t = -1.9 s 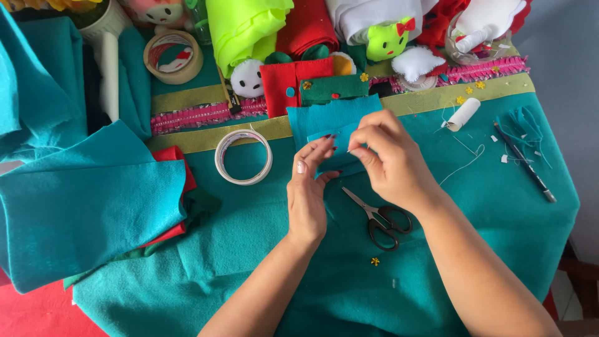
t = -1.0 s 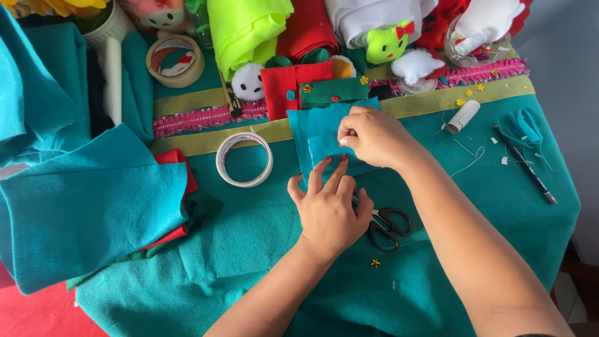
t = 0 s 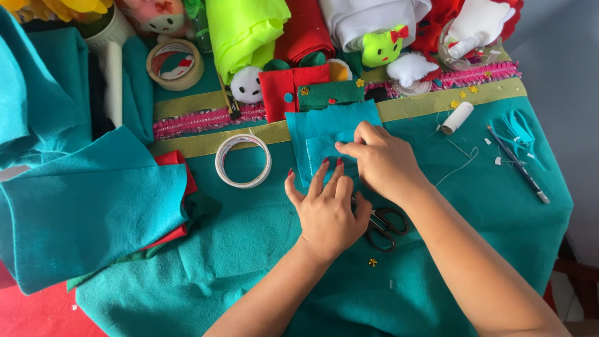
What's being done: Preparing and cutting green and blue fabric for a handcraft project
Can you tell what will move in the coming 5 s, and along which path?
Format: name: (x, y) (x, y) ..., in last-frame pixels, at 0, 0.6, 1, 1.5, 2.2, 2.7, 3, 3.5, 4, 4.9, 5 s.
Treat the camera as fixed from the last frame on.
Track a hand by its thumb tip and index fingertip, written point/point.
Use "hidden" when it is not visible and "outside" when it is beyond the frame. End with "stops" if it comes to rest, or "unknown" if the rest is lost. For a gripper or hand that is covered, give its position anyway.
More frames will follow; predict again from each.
small teal felt pouch: (333, 151) (337, 149) (355, 126) (342, 128) (359, 153) (360, 178) (363, 171) (363, 165) (360, 163) (350, 153) (350, 153)
gold flower sequin: (338, 144) (337, 144) (349, 120) (345, 130) hidden hidden hidden hidden (360, 165) (350, 154) (350, 154)
left hand: (354, 196)/(349, 192) (330, 166)/(300, 135) (352, 171)/(326, 132) (335, 169)/(349, 146) (341, 167)/(352, 144) (362, 176)/(365, 171) (359, 172)/(365, 164) (348, 165)/(357, 165) (327, 153)/(340, 155) (309, 147)/(325, 153) (309, 148)/(325, 150)
right hand: (359, 153)/(343, 151) (367, 145)/(374, 139) (387, 142)/(394, 146) (339, 172)/(341, 176) (357, 185)/(410, 116) (374, 175)/(378, 168) (375, 172)/(385, 179) (372, 169)/(378, 173) (384, 161)/(388, 159) (381, 156)/(388, 154) (384, 159)/(389, 160)

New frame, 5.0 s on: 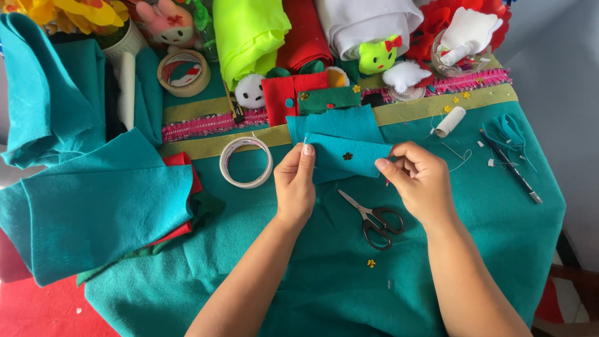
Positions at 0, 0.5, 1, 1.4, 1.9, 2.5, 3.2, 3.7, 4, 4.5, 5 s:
small teal felt pouch: (347, 155) (365, 150) (365, 151) (359, 154) (356, 138) (359, 126) (313, 121) stops
gold flower sequin: (347, 156) (365, 145) (364, 144) hidden hidden hidden (317, 129) (315, 128) (313, 123) stops
left hand: (309, 151)/(323, 154) (329, 163)/(337, 128) (326, 161)/(337, 131) (322, 161)/(327, 131) (316, 155)/(328, 134) (305, 162)/(304, 150) (353, 174)/(349, 188) (349, 168)/(346, 166) (306, 153)/(287, 139) (305, 148)/(296, 144) (291, 137)/(261, 91)
right hand: (380, 161)/(384, 162) (400, 144)/(391, 129) (398, 144)/(395, 119) (394, 149)/(395, 118) (394, 141)/(391, 127) (398, 125)/(395, 122) (344, 114)/(345, 111) (344, 113)/(346, 104) (376, 97)/(370, 93) (412, 87)/(405, 89) (384, 93)/(379, 96)

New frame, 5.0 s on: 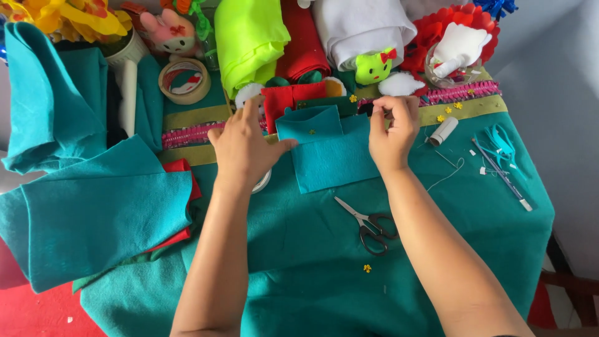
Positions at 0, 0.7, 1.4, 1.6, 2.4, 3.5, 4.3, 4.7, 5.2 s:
left hand: (290, 144)/(261, 99) (268, 111)/(266, 131) (229, 119)/(246, 130) (226, 120)/(241, 128) (228, 119)/(242, 127) (234, 117)/(251, 126) stops
right hand: (379, 103)/(375, 105) (394, 102)/(399, 112) (389, 103)/(397, 109) stops

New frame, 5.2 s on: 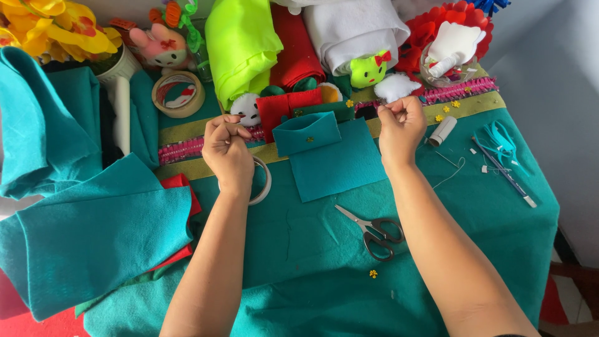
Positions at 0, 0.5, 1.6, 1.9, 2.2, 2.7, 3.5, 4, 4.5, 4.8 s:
white felt kitty head with red bow: (180, 96) (180, 96) (180, 96) (180, 96) (180, 96) (180, 96) (186, 93) (220, 95) (266, 153) (296, 173)
left hand: (231, 130)/(248, 138) (232, 129)/(249, 138) (222, 126)/(242, 126) (221, 119)/(223, 113) (234, 123)/(226, 118) (236, 127)/(229, 113) (192, 118)/(199, 108) (204, 98)/(175, 85) (232, 121)/(291, 109) (303, 138)/(341, 142)
right hand: (384, 106)/(391, 111) (383, 106)/(391, 111) (383, 106)/(391, 111) (383, 106)/(390, 111) (382, 106)/(391, 111) (383, 106)/(391, 111) (382, 108)/(389, 113) (381, 108)/(387, 114) (386, 109)/(393, 116) (365, 129)/(366, 131)

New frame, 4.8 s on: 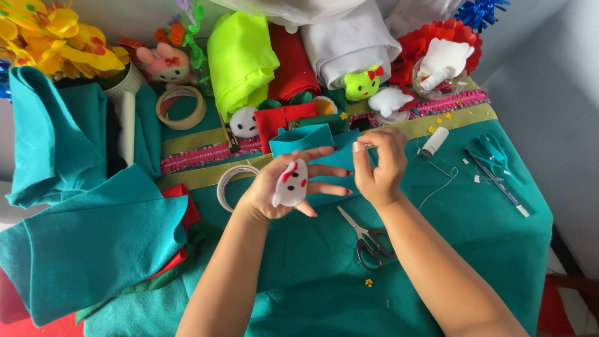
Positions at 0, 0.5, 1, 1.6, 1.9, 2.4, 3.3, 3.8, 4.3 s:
white felt kitty head with red bow: (291, 183) (317, 194) (336, 162) (323, 162) (324, 161) (325, 165) (326, 167) (333, 171) (339, 176)
left hand: (297, 149)/(335, 152) (320, 157)/(360, 189) (305, 150)/(350, 161) (332, 160)/(332, 163) (331, 158)/(331, 155) (327, 167)/(334, 155) (326, 172)/(329, 161) (327, 168)/(333, 158) (325, 170)/(340, 164)
right hand: (357, 140)/(359, 142) (330, 176)/(327, 172) (352, 146)/(354, 149) (334, 147)/(334, 146) (337, 147)/(339, 140) (330, 159)/(333, 148) (328, 160)/(335, 157) (346, 152)/(346, 160) (348, 149)/(349, 160)

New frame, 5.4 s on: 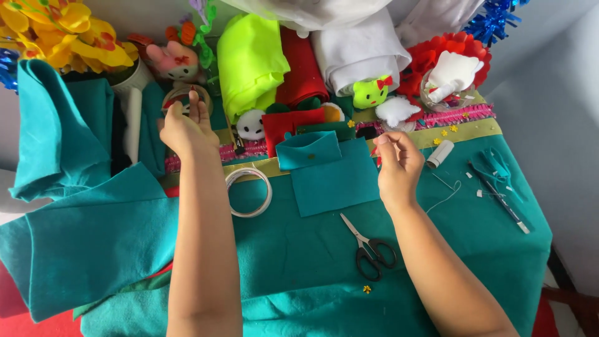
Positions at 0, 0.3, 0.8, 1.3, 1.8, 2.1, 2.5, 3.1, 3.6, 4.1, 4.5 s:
clear round container of trinkets: (446, 95) (446, 95) (447, 96) (394, 203) (383, 208) stops
flat white felt kitty cutout: (455, 71) (455, 71) (458, 71) (392, 176) (390, 178) (382, 172) (384, 173) (370, 170) (377, 178) (369, 168) (369, 169)
white thread spool: (441, 93) (441, 93) (444, 95) (389, 204) (381, 206) (397, 194) (393, 184) (370, 163) (378, 173) (371, 166) (371, 167)
small red felt piece: hidden hidden hidden hidden hidden (390, 207) (390, 207) (374, 206) (395, 189) (388, 202) hidden
left hand: (174, 107)/(164, 119) (186, 102)/(157, 95) (286, 216)/(280, 188) (385, 194)/(354, 147) (372, 178)/(366, 148) (366, 174)/(355, 148) (366, 174)/(360, 152) (372, 174)/(352, 145) (381, 183)/(370, 164) (372, 175)/(363, 160) (372, 175)/(363, 160)
right hand: (382, 137)/(374, 142) (516, 101)/(526, 100) (453, 115)/(456, 109) (407, 224)/(409, 217) (404, 206)/(398, 202) (399, 203)/(401, 186) (398, 194)/(403, 177) (374, 215)/(375, 203) (392, 193)/(391, 187) (386, 216)/(392, 198) (389, 199)/(397, 207)

